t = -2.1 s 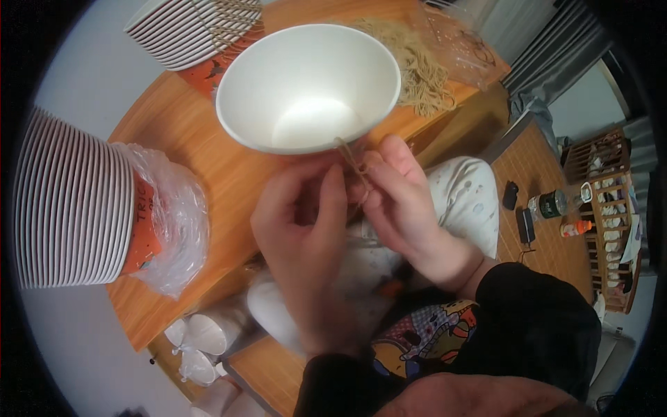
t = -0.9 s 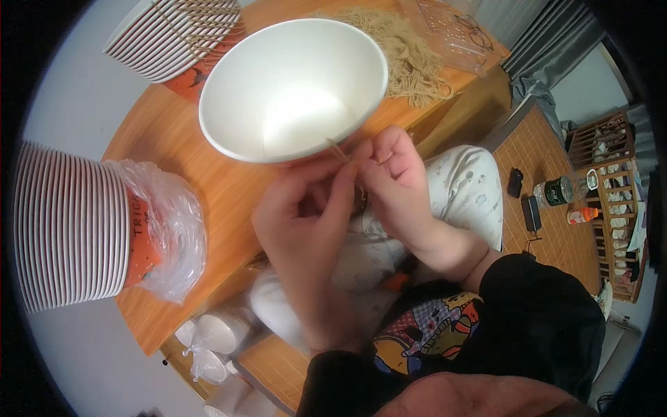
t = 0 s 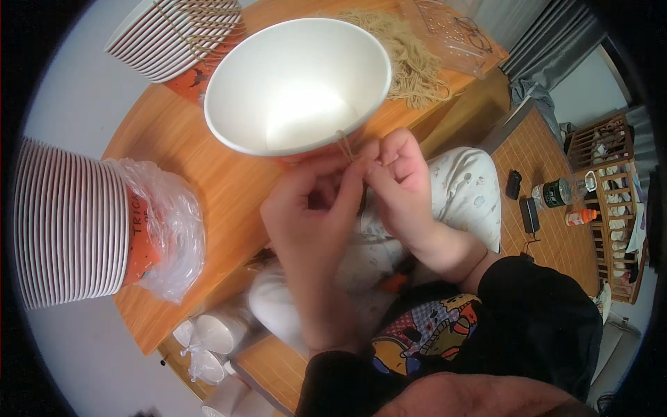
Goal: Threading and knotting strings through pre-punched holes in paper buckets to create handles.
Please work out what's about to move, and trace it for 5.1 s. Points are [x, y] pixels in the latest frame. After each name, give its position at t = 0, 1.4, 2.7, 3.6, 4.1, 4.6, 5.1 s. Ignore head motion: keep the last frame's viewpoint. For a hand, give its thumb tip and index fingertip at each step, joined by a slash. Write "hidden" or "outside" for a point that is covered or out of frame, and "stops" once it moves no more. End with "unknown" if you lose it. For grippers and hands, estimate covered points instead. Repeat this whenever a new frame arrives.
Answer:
length of tan twine: [349, 154] [343, 155] [343, 160] [366, 174] [362, 175] [350, 207] [341, 210]
left hand: [349, 166]/[341, 163] [346, 170]/[345, 167] [348, 176]/[346, 174] [376, 206]/[370, 193] [373, 194]/[367, 186] [332, 167]/[328, 159] [318, 162]/[316, 165]
right hand: [364, 166]/[387, 157] [374, 173]/[393, 154] [361, 194]/[394, 157] [374, 212]/[366, 202] [376, 226]/[375, 220] [369, 267]/[364, 264] [366, 266]/[362, 263]

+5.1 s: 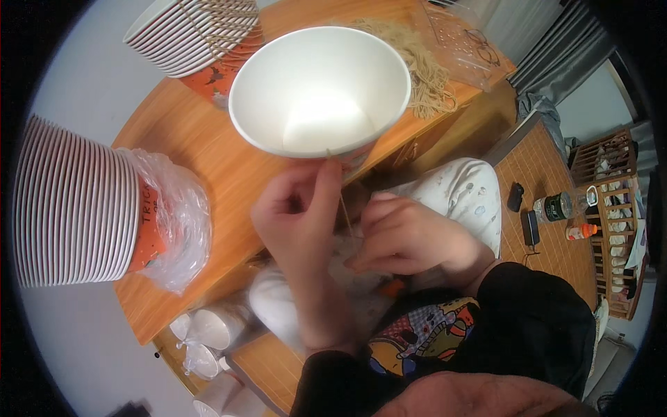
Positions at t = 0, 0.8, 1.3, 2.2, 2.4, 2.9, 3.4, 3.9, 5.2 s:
orange paper bucket with white interior: [320, 98] [308, 103] [424, 152] [442, 150] [445, 153] [448, 156] [448, 156] [427, 166] [262, 136]
length of tan twine: [345, 212] [350, 204] [392, 216] [474, 239] [474, 239] [474, 239] hidden hidden hidden
left hand: [327, 164]/[324, 167] [307, 170]/[305, 158] [430, 258]/[437, 254] [431, 241]/[469, 242] [434, 240]/[477, 248] [445, 243]/[485, 250] [430, 274]/[447, 259] [410, 273]/[426, 269] [302, 244]/[292, 257]
right hand: [367, 267]/[362, 264] [375, 244]/[375, 224] [453, 91]/[443, 83] [468, 84]/[463, 70] [478, 88]/[471, 77] [478, 94]/[470, 86] [484, 73]/[468, 67] [450, 73]/[442, 77] [413, 301]/[383, 296]

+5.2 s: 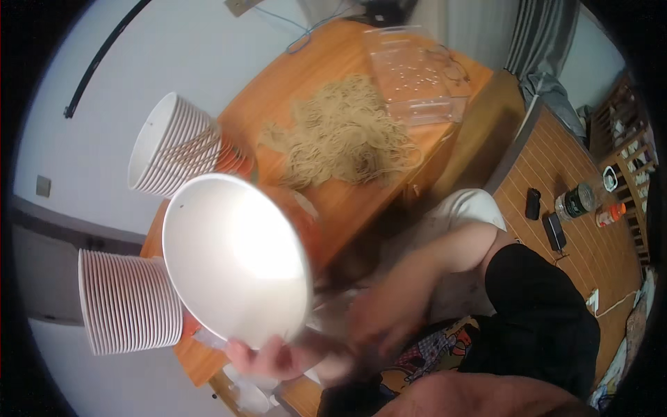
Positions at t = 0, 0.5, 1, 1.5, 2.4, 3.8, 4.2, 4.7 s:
orange paper bucket with white interior: [240, 259] [369, 252] [386, 276] [281, 217] stops
length of tan twine: hidden [487, 254] [421, 210] [319, 186] [324, 204] [351, 190] [351, 179] [336, 181]
left hand: [274, 330]/[270, 337] [357, 329]/[349, 333] [283, 308]/[286, 278] [378, 314]/[374, 287] [360, 262]/[381, 252] [269, 323]/[289, 320] [303, 305]/[330, 306] [353, 286]/[369, 277]
right hand: [388, 353]/[363, 350] [548, 196]/[498, 208] [472, 181]/[454, 221] [390, 248]/[363, 247] [365, 274]/[347, 275] [378, 221]/[382, 222] [398, 214]/[424, 204] [366, 289]/[366, 246]

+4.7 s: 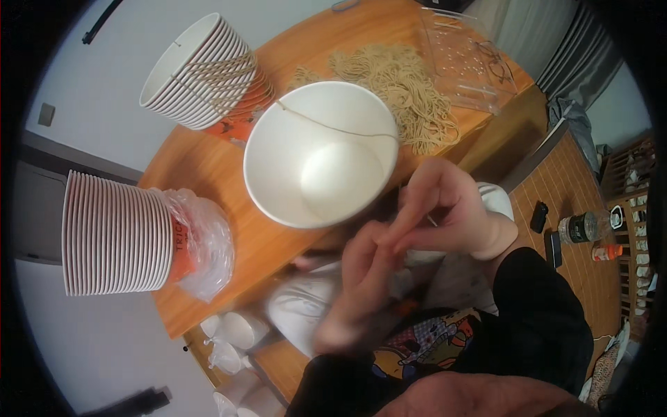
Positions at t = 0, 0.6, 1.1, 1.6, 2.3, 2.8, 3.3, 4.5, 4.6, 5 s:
length of tan twine: [380, 136] [374, 134] [371, 141] [373, 137] [354, 132] [371, 134] [365, 134] [365, 146] stops
left hand: [385, 246]/[400, 241] [401, 257]/[396, 258] [363, 237]/[362, 247] [356, 225]/[351, 236] [350, 218]/[345, 229] [337, 232]/[344, 218] [319, 223]/[319, 212] [329, 220]/[324, 207] [329, 222]/[326, 209] [332, 224]/[332, 214]
right hand: [403, 251]/[414, 204] [411, 260]/[436, 194] [411, 237]/[436, 191] [388, 230]/[399, 219] [369, 217]/[347, 211] [384, 256]/[395, 247] [370, 220]/[379, 212] [371, 227]/[377, 221] stops

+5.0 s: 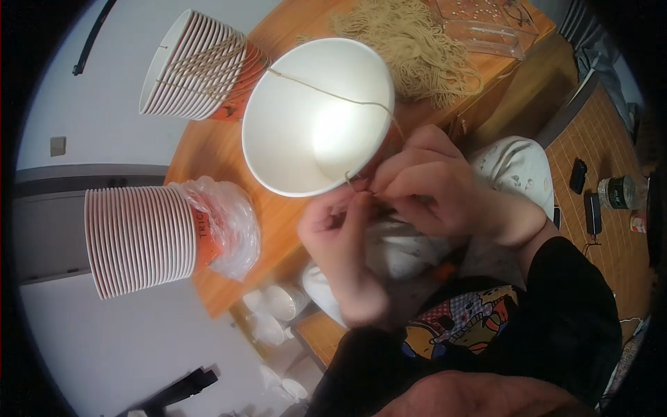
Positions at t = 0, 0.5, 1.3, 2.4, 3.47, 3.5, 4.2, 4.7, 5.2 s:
length of tan twine: [373, 104] [381, 99] [326, 156] [316, 167] [323, 166] [325, 165] [330, 162] [337, 160] [342, 152]
left hand: [351, 193]/[350, 182] [355, 191]/[348, 183] [338, 203]/[323, 201] [339, 212]/[322, 201] [332, 217]/[313, 207] [333, 216]/[315, 206] [334, 215]/[319, 208] [336, 213]/[325, 206] [337, 205]/[327, 203]
right hand: [386, 196]/[389, 189] [386, 198]/[386, 195] [350, 193]/[375, 212] [337, 199]/[330, 190] [340, 201]/[364, 204] [341, 202]/[365, 205] [347, 203]/[362, 213] [351, 199]/[388, 222] [360, 193]/[393, 204]

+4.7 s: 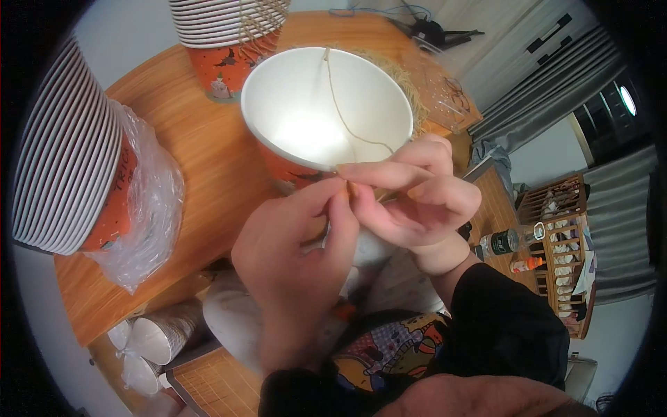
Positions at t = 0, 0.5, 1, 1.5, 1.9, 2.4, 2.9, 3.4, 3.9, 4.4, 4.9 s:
length of tan twine: [368, 141] [375, 137] [379, 132] [378, 124] [379, 122] [385, 124] [387, 127] [387, 126] [391, 132] stops
left hand: [333, 198]/[332, 184] [340, 189]/[335, 182] [335, 182]/[333, 180] [336, 183]/[336, 171] [348, 175]/[341, 169] [356, 178]/[346, 175] [358, 181]/[354, 178] [358, 173]/[357, 175] [357, 180]/[349, 174] [354, 177]/[347, 177] [358, 177]/[352, 177]
right hand: [355, 185]/[399, 208] [361, 184]/[413, 190] [356, 186]/[410, 170] [353, 184]/[399, 166] [354, 189]/[397, 171] [385, 178]/[424, 172] [382, 190]/[423, 186] [367, 192]/[411, 187] [367, 188]/[416, 190] [373, 196]/[423, 189] [382, 192]/[424, 182]

